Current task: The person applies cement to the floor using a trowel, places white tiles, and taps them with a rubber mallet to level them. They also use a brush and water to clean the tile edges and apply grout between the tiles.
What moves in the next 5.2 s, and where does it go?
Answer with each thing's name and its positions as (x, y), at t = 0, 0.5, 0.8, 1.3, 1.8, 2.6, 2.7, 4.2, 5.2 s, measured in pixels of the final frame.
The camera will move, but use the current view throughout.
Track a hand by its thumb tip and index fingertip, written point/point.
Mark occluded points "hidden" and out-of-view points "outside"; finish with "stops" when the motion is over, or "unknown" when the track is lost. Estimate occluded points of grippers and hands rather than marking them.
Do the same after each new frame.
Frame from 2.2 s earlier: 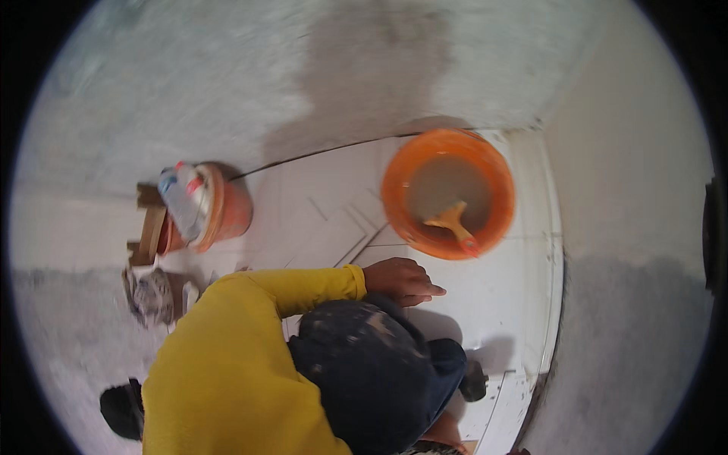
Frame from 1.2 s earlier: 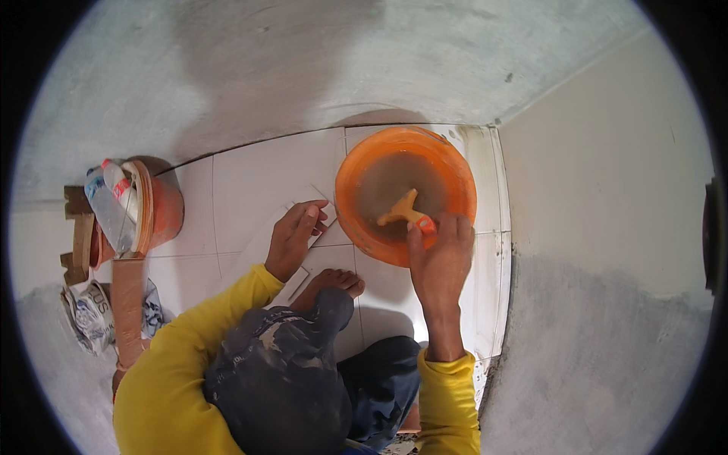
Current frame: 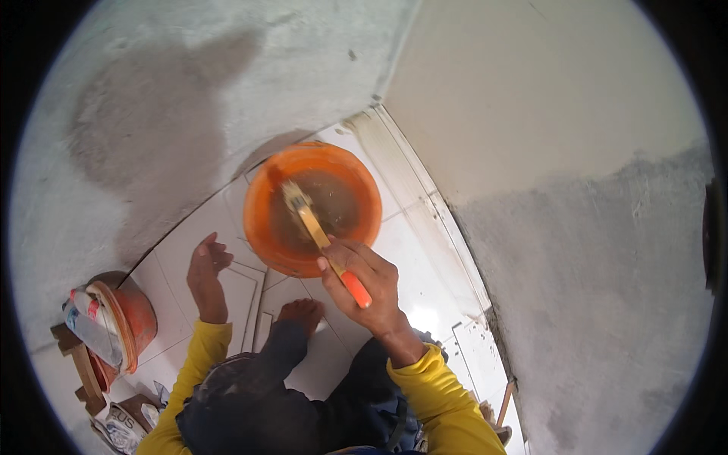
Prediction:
paintbrush with orange-tipped handle: (316, 231) (416, 189) (374, 148) (385, 133) (391, 162) (418, 215) (405, 199) (415, 181) (424, 221)
left hand: (200, 243)/(215, 230) (196, 244)/(209, 232) (187, 246)/(202, 235) (175, 250)/(189, 239) (183, 241)/(197, 231) (191, 234)/(206, 223) (191, 234)/(206, 223) (176, 232)/(190, 221) (180, 225)/(196, 214)
right hand: (327, 257)/(329, 242) (441, 212)/(438, 204) (390, 149)/(389, 147) (402, 133)/(400, 132) (405, 165)/(404, 164) (424, 253)/(423, 241) (411, 233)/(407, 220) (430, 186)/(432, 186) (414, 241)/(414, 227)

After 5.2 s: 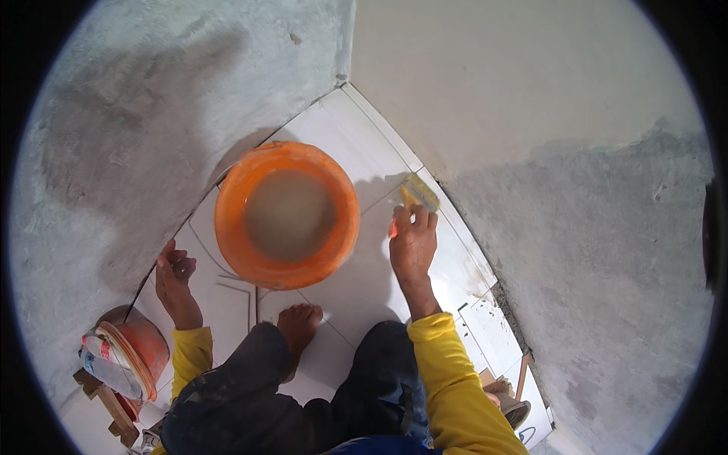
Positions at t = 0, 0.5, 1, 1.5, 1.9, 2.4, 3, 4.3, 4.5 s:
paintbrush with orange-tipped handle: (412, 200) (424, 191) (447, 245) (429, 190) (498, 295) (314, 218) (347, 223) (502, 311) (484, 297)
left hand: (158, 258)/(173, 241) (159, 256)/(174, 239) (163, 247)/(178, 229) (164, 256)/(178, 237) (173, 252)/(189, 233) (164, 252)/(177, 233) (154, 253)/(166, 234) (162, 243)/(176, 222) (161, 239)/(175, 220)
right hand: (403, 224)/(401, 209) (410, 214)/(411, 201) (436, 265)/(438, 258) (427, 200)/(431, 192) (495, 304)/(500, 300) (327, 243)/(329, 230) (370, 245)/(373, 237) (513, 321)/(511, 321) (498, 312)/(497, 309)

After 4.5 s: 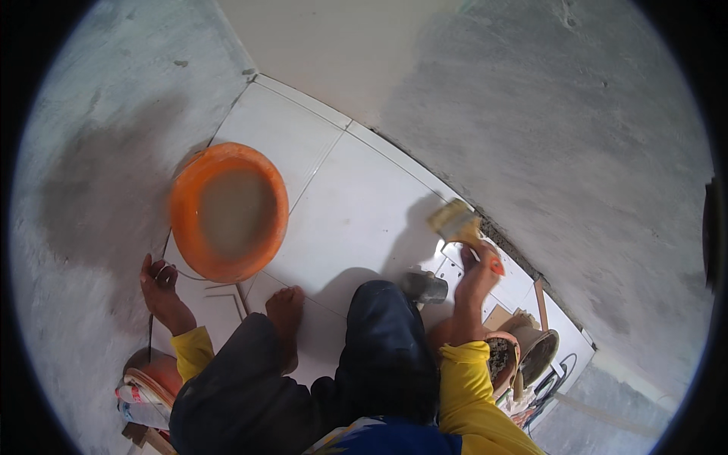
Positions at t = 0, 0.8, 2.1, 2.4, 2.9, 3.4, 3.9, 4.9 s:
paintbrush with orange-tipped handle: (465, 231) (496, 242) (493, 240) (478, 239) (233, 229) (282, 226) (282, 226) hidden
wooden-handled cement trowel: hidden hidden (479, 386) (479, 386) (479, 386) (479, 386) (482, 388) (479, 402)
left hand: (140, 274)/(149, 254) (139, 271)/(146, 250) (142, 266)/(149, 247) (138, 261)/(143, 244) (137, 234)/(153, 205) (202, 226)/(199, 185) (437, 329)/(438, 320) (455, 321)/(445, 330)
right hand: (481, 242)/(481, 239) (504, 250)/(506, 247) (504, 263)/(501, 257) (478, 273)/(485, 263) (235, 267)/(243, 241) (510, 387)/(517, 386) (483, 416)/(491, 416) (520, 401)/(508, 399)

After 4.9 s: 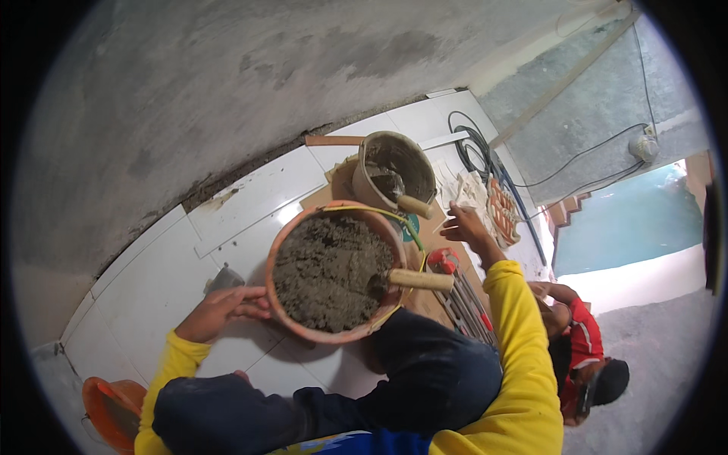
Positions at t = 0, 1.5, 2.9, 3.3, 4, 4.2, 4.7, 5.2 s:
wooden-handled cement trowel: (389, 281) (389, 281) (367, 262) (365, 267) (351, 251) (338, 287) (382, 226) (352, 270)
small grey cement bucket: (395, 173) (478, 194) (466, 194) stops
narrow brown tile strip: (336, 141) (369, 141) (380, 174) stops
left hand: (240, 286)/(265, 293) (332, 153)/(331, 142) (269, 176)/(260, 186) (239, 299)/(246, 299) (237, 287)/(242, 287) (239, 286)/(243, 286) (225, 286)/(229, 286) (212, 296)/(215, 297)
right hand: (451, 201)/(446, 212) (488, 226)/(474, 230) (410, 282)/(409, 265) (391, 279)/(402, 266) (398, 266)/(394, 251) (381, 286)/(385, 275) (418, 244)/(428, 234) (381, 266)/(390, 266)

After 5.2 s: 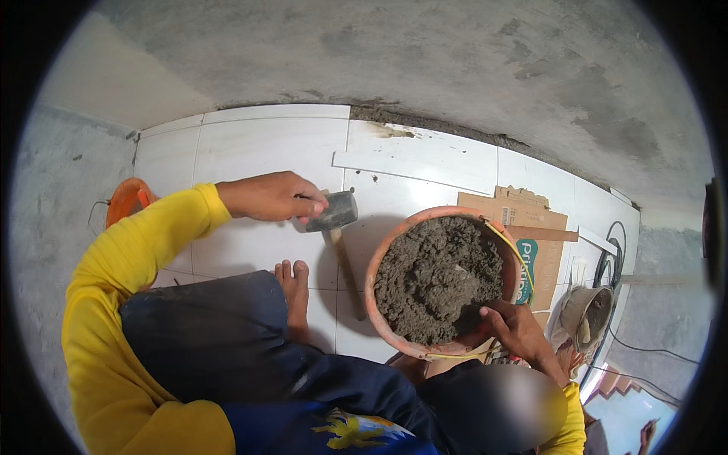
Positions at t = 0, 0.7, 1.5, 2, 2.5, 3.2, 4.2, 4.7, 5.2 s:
wooden-handled cement trowel: (461, 296) (505, 281) (490, 224) (471, 126) (500, 287) (482, 268) (512, 309) (460, 304) (515, 203)
left hand: (323, 211)/(323, 211) (312, 178)/(313, 178) (259, 163)/(264, 166) (235, 206)/(243, 202) (303, 174)/(306, 173) (263, 178)/(268, 178) (311, 192)/(315, 191) (299, 194)/(305, 191) (258, 186)/(264, 187)
right hand: (485, 314)/(489, 319) (524, 316)/(529, 310) (539, 240)/(536, 246) (493, 162)/(500, 150) (518, 326)/(527, 320) (533, 283)/(532, 283) (541, 336)/(548, 331) (484, 324)/(484, 320) (555, 242)/(553, 234)

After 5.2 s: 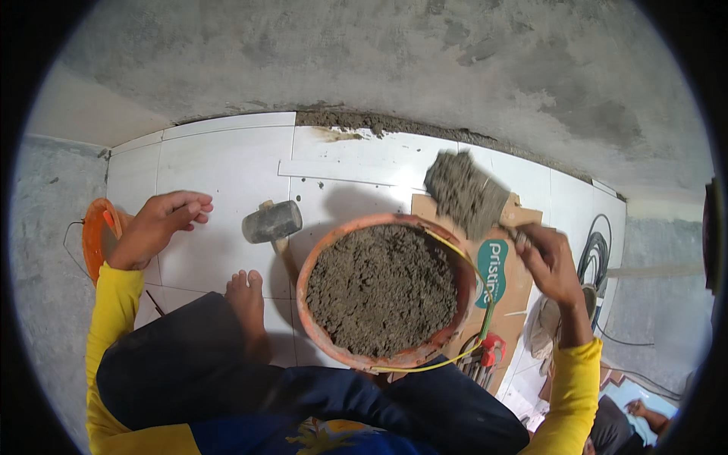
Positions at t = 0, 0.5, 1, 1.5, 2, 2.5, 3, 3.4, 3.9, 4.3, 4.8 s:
wooden-handled cement trowel: (478, 205) (415, 153) (426, 134) (427, 145) (423, 169) (404, 151) (343, 148) (379, 131) (415, 125) (463, 137) (410, 127)
left hand: (198, 203)/(209, 202) (192, 226)/(202, 226) (190, 220)/(201, 221) unknown
right hand: (519, 248)/(518, 239) (436, 189)/(440, 178) (443, 169)/(448, 156) (452, 172)/(457, 163) (449, 181)/(441, 198) (430, 163)/(425, 186) (362, 159)/(374, 175) (409, 151)/(416, 143) (437, 149)/(445, 139) (482, 163)/(490, 156) (428, 153)/(436, 145)

